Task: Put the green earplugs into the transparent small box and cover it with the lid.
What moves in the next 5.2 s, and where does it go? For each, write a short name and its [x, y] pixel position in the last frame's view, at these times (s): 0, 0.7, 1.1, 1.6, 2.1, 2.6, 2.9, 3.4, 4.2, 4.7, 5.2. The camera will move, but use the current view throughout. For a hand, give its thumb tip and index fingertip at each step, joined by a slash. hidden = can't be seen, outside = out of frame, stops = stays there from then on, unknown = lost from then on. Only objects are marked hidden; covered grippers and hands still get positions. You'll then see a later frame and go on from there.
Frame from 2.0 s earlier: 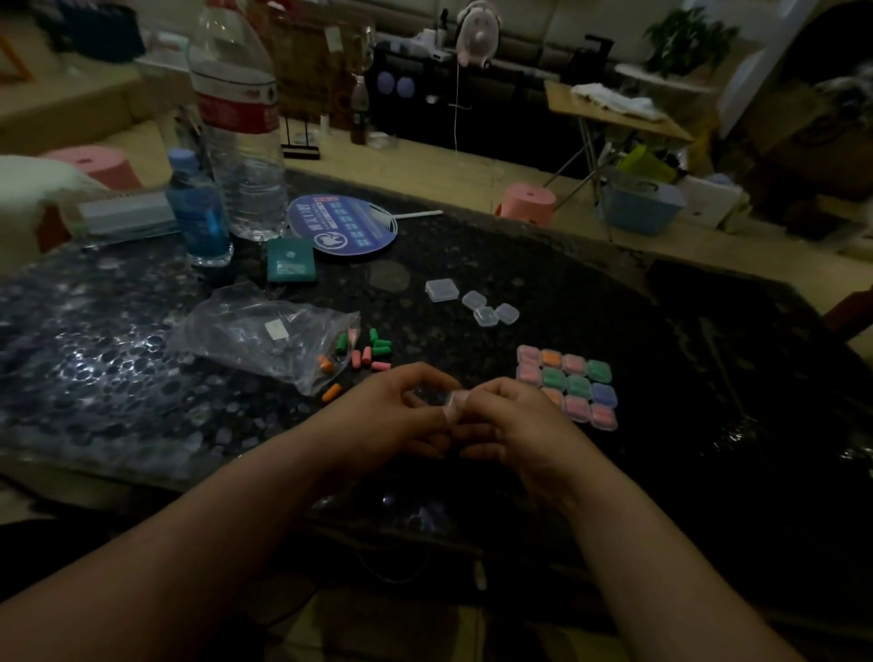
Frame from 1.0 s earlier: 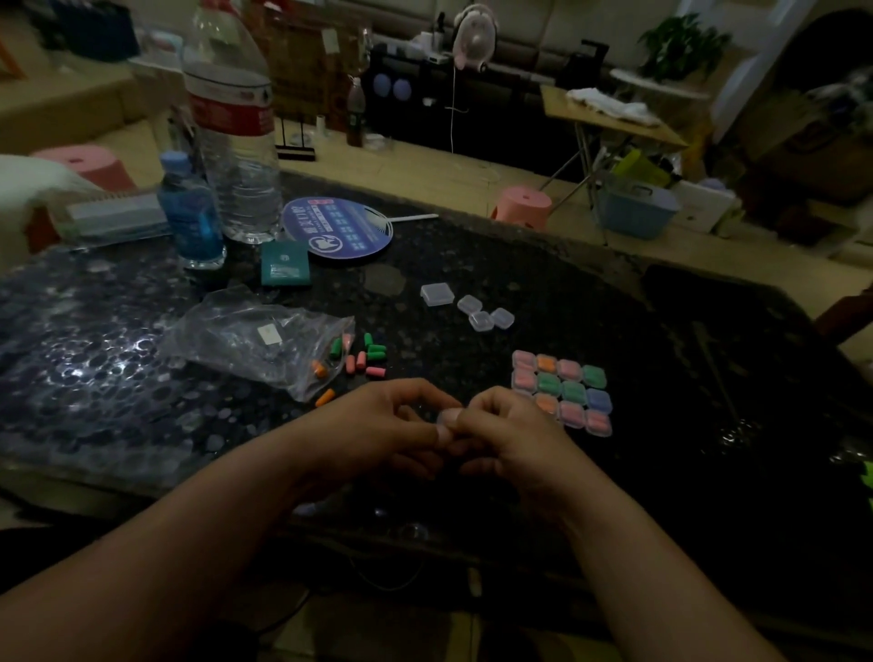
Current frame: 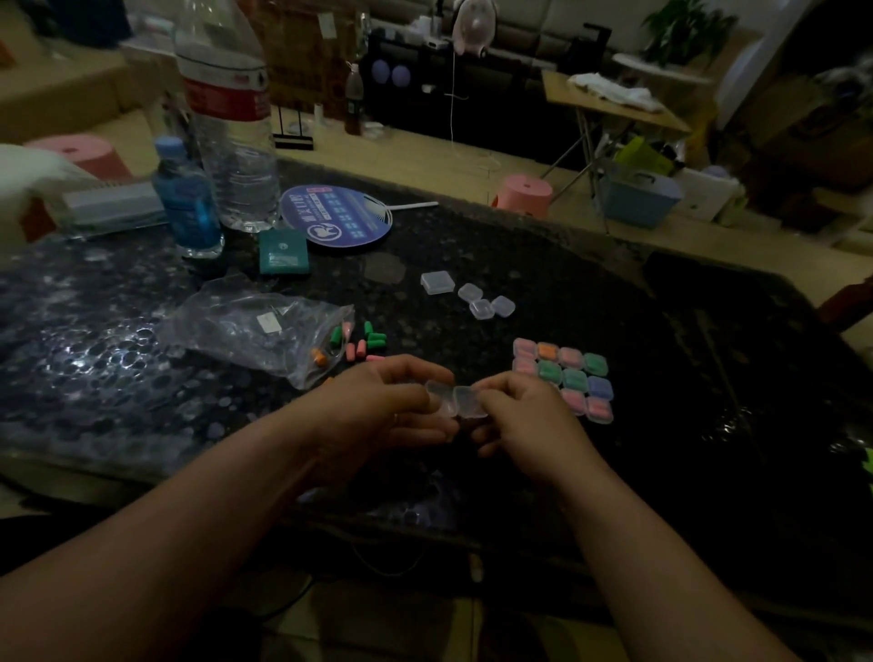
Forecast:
small transparent box: [456, 401] [428, 410] [377, 421] [348, 410] [347, 404] [352, 392] [369, 390] [375, 385] [355, 370] [376, 375] [386, 375]
green earplug: [377, 344] [377, 344] [377, 344] [377, 344] [374, 345] [416, 349] [388, 368] [365, 389] [353, 381] [373, 386] [379, 387]
green earplug: [378, 337] [378, 337] [378, 337] [378, 337] [378, 337] [378, 337] [378, 337] [378, 337] [390, 343] [400, 349] [371, 398]
left hand: [434, 408]/[451, 384] [426, 392]/[441, 428] [378, 386]/[407, 397] [348, 386]/[368, 395] [346, 381]/[369, 391] [352, 363]/[376, 378] [371, 360]/[397, 369] [381, 365]/[406, 365] [340, 335]/[377, 355] [358, 344]/[396, 366] [375, 346]/[405, 363]
right hand: [483, 393]/[467, 398] [439, 387]/[431, 408] [385, 378]/[383, 383] [405, 345]/[396, 342] [383, 341]/[379, 339] [424, 348]/[421, 342] [402, 369]/[392, 365] [375, 393]/[361, 380] [381, 345]/[383, 340] [411, 351]/[413, 346] [383, 405]/[381, 399]

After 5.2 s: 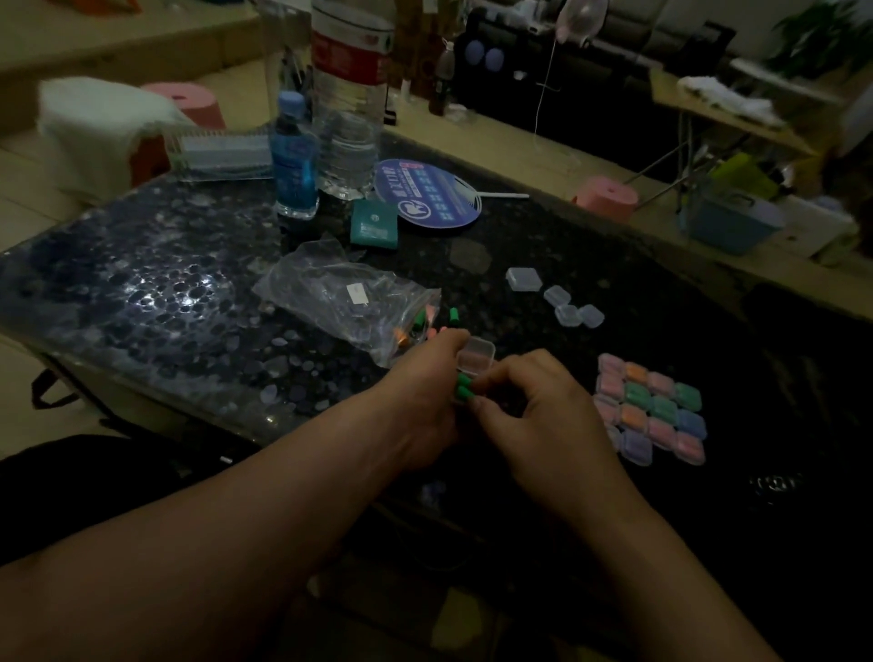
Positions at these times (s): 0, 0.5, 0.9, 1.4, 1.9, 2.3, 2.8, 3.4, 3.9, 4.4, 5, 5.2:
small transparent box: [472, 369] [472, 367] [485, 378] [483, 381] [487, 380] [536, 397] [646, 414] [672, 459] stops
left hand: [468, 338]/[491, 360] [469, 337]/[492, 360] [477, 334]/[512, 363] [493, 366]/[518, 366] [482, 372]/[503, 356] [527, 398]/[546, 372] [571, 386]/[584, 393] [564, 377]/[577, 393] [553, 367]/[569, 381] [517, 324]/[541, 355] [521, 332]/[538, 356] [535, 337]/[553, 360]
right hand: [473, 402]/[475, 396] [473, 402]/[472, 386] [465, 422]/[498, 328] [487, 403]/[488, 371] [482, 403]/[496, 383] [527, 395]/[542, 399] [635, 421]/[657, 419] [667, 466]/[694, 474] [682, 459]/[698, 472] [629, 352]/[619, 347] [582, 321]/[579, 305] [593, 314]/[599, 304]

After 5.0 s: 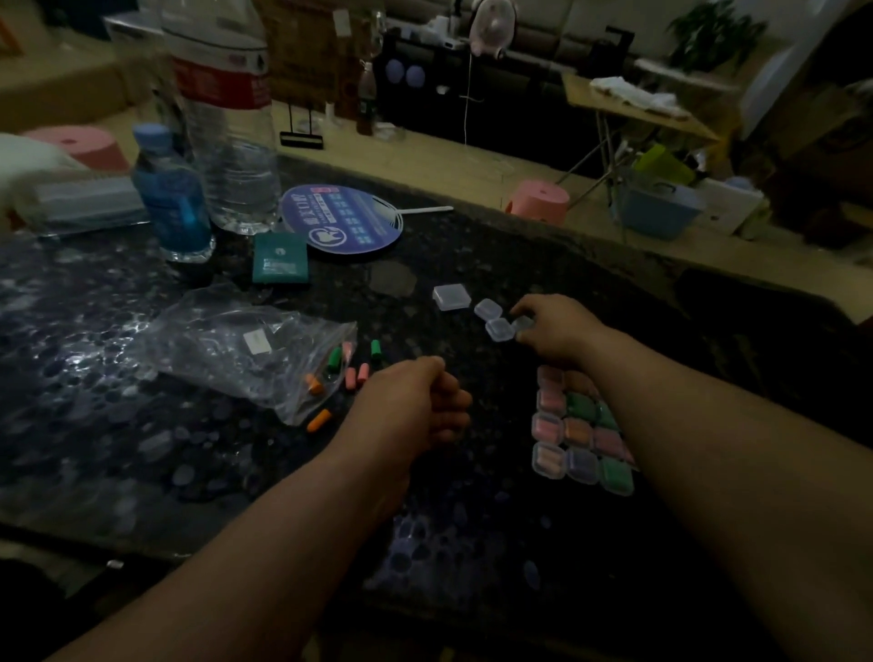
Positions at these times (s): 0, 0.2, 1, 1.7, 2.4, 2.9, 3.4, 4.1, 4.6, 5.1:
small transparent box: [522, 325] [534, 321] [490, 422] [442, 476] [446, 486] [449, 492] [435, 473] [364, 486] [235, 438] [268, 437]
orange earplug: [318, 420] [318, 420] [318, 420] [318, 420] [318, 420] [318, 420] [318, 420] [318, 420] [319, 421] [343, 419]
left hand: [438, 363]/[458, 388] [455, 366]/[475, 391] [490, 430]/[485, 435] [453, 495]/[460, 459] [449, 510]/[459, 480] [453, 522]/[455, 485] [428, 488]/[424, 457] [366, 424]/[405, 474] [218, 404]/[265, 421] [244, 408]/[294, 423]
right hand: [517, 333]/[514, 315] [527, 324]/[532, 313] [489, 441]/[478, 387] [454, 465]/[443, 465] [448, 475]/[460, 477] [445, 481]/[455, 479] [466, 456]/[453, 462] [383, 434]/[361, 438] [326, 418]/[345, 406] [340, 426]/[346, 418]

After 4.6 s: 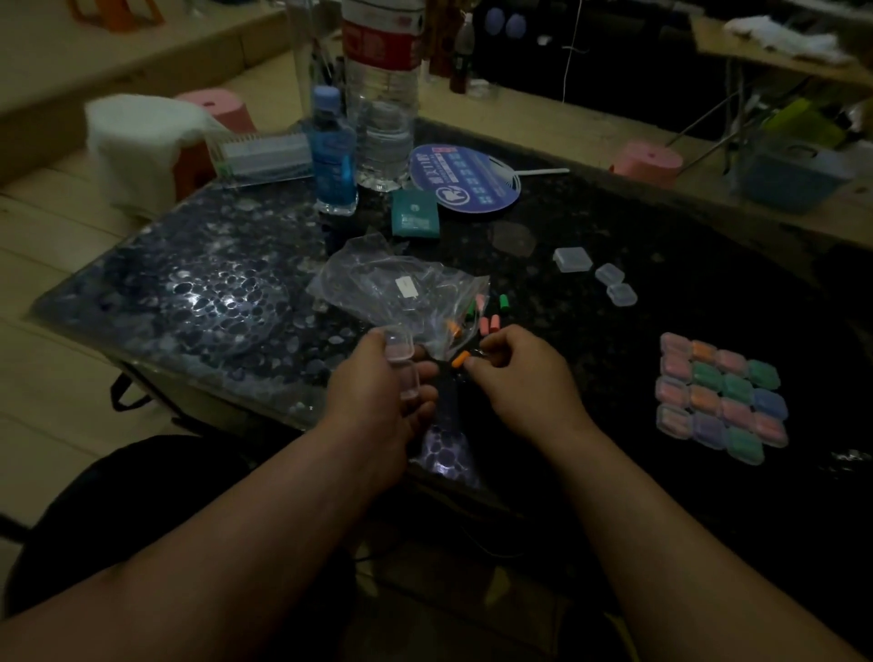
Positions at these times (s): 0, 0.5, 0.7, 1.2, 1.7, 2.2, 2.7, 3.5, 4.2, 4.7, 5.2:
small transparent box: [402, 363] [427, 366] [447, 374] [454, 368] [420, 362] [415, 354] [443, 353] [497, 357] [502, 365] [504, 367] [526, 368]
orange earplug: [461, 359] [489, 358] [502, 358] [463, 364] [424, 371] [418, 363] [446, 362] [492, 384] [498, 391] [500, 380] hidden
orange earplug: [454, 329] [454, 329] [454, 329] [454, 329] [454, 329] [453, 327] [503, 325] [493, 361] [499, 380] [501, 372] hidden
left hand: [392, 334]/[428, 352] [412, 339]/[447, 357] [434, 352]/[467, 366] [444, 358]/[486, 359] [408, 347]/[446, 355] [401, 342]/[437, 348] [425, 336]/[461, 348] [497, 342]/[534, 347] [504, 324]/[539, 348] [504, 347]/[530, 352] [530, 365]/[549, 358]
right hand: [467, 357]/[480, 349] [478, 366]/[483, 359] [505, 352]/[512, 350] [450, 378]/[456, 372] [479, 329]/[478, 326] [454, 321]/[462, 330] [510, 322]/[512, 324] [504, 364]/[505, 357] [492, 414]/[511, 317] [508, 393]/[515, 359] [513, 373]/[532, 356]

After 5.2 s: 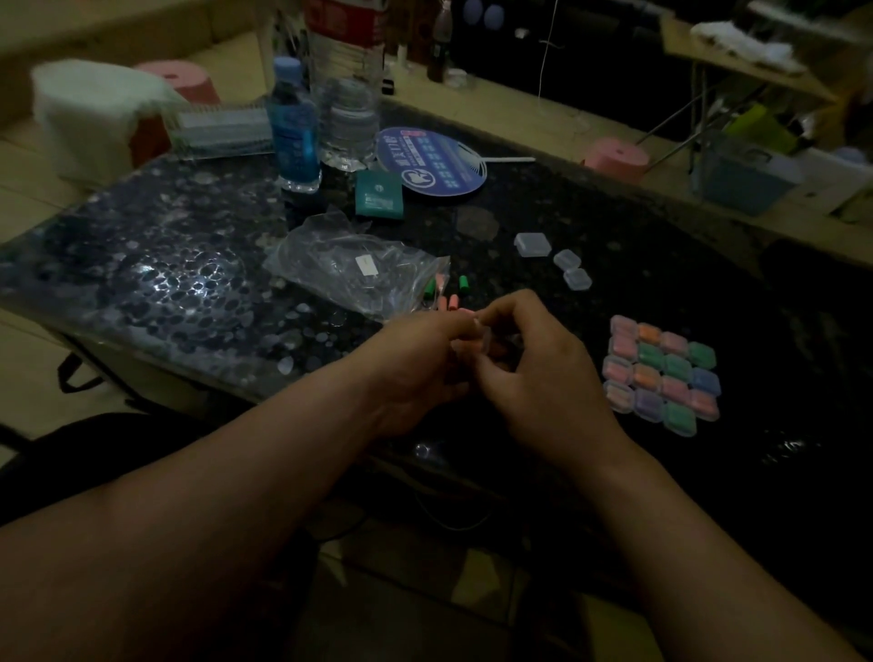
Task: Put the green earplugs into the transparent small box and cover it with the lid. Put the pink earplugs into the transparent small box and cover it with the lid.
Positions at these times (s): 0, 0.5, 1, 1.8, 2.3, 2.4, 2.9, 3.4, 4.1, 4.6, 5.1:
small transparent box: [477, 341] [488, 349] [508, 342] [726, 407] [714, 434] [713, 431] hidden hidden hidden [712, 434] [712, 434]
small transparent box: [577, 278] [577, 278] [577, 278] [577, 278] [577, 278] [577, 278] [577, 278] [574, 275] [600, 367] [571, 393] [563, 396]
left hand: [481, 338]/[501, 333] [488, 344]/[510, 346] [508, 342]/[527, 349] [619, 347]/[623, 356] [614, 355]/[616, 360] [611, 353]/[614, 359] [529, 266]/[560, 284] [507, 240]/[519, 239] [612, 366]/[619, 333] [573, 410]/[584, 385] [564, 416]/[574, 386]
right hand: [463, 345]/[482, 329] [467, 363]/[465, 319] [498, 348]/[516, 338] [727, 403]/[750, 417] [707, 434]/[732, 449] [704, 430]/[731, 448] [639, 325]/[644, 340] [559, 273]/[596, 264] [603, 347]/[597, 341] [573, 385]/[564, 389] [564, 389]/[565, 392]

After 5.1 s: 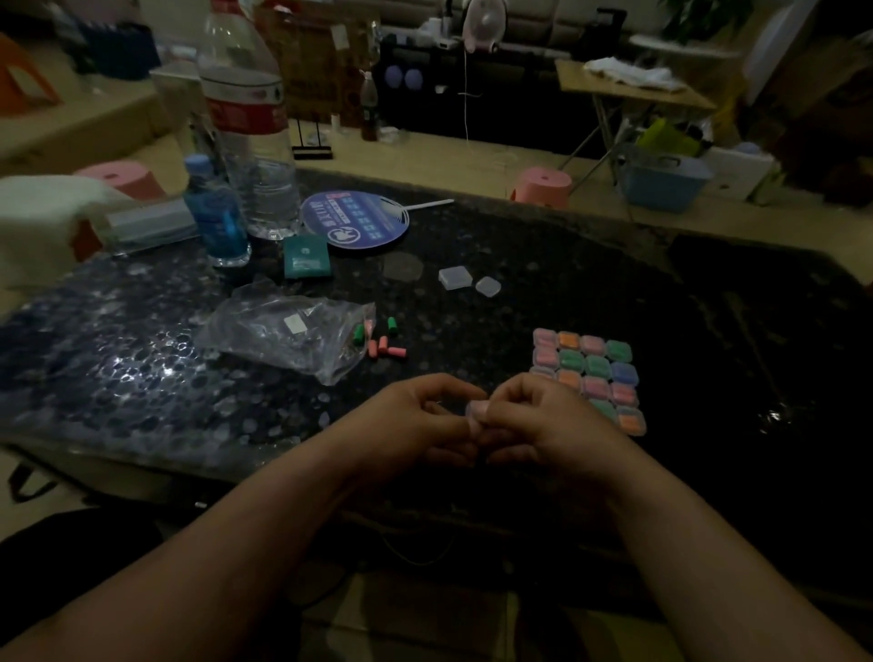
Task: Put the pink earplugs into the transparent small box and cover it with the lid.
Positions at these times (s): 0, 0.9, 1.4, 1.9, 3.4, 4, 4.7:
small transparent box: [476, 414] [477, 403] [446, 415] [383, 391] [405, 402] [385, 400] [381, 398]
pink earplug: [397, 351] [397, 351] [397, 351] [397, 351] [397, 413] [385, 407] [381, 405]
pink earplug: [383, 345] [383, 345] [383, 345] [383, 345] [383, 345] [383, 345] [402, 357]
left hand: [476, 432]/[485, 402] [460, 410]/[472, 387] [455, 445]/[476, 426] [380, 364]/[404, 376] [375, 364]/[420, 384] [362, 368]/[399, 382] [357, 361]/[397, 379]
right hand: [472, 407]/[480, 409] [495, 391]/[483, 392] [451, 376]/[441, 384] [419, 340]/[416, 339] [400, 413]/[410, 408] [397, 352]/[393, 333] [401, 360]/[405, 357]

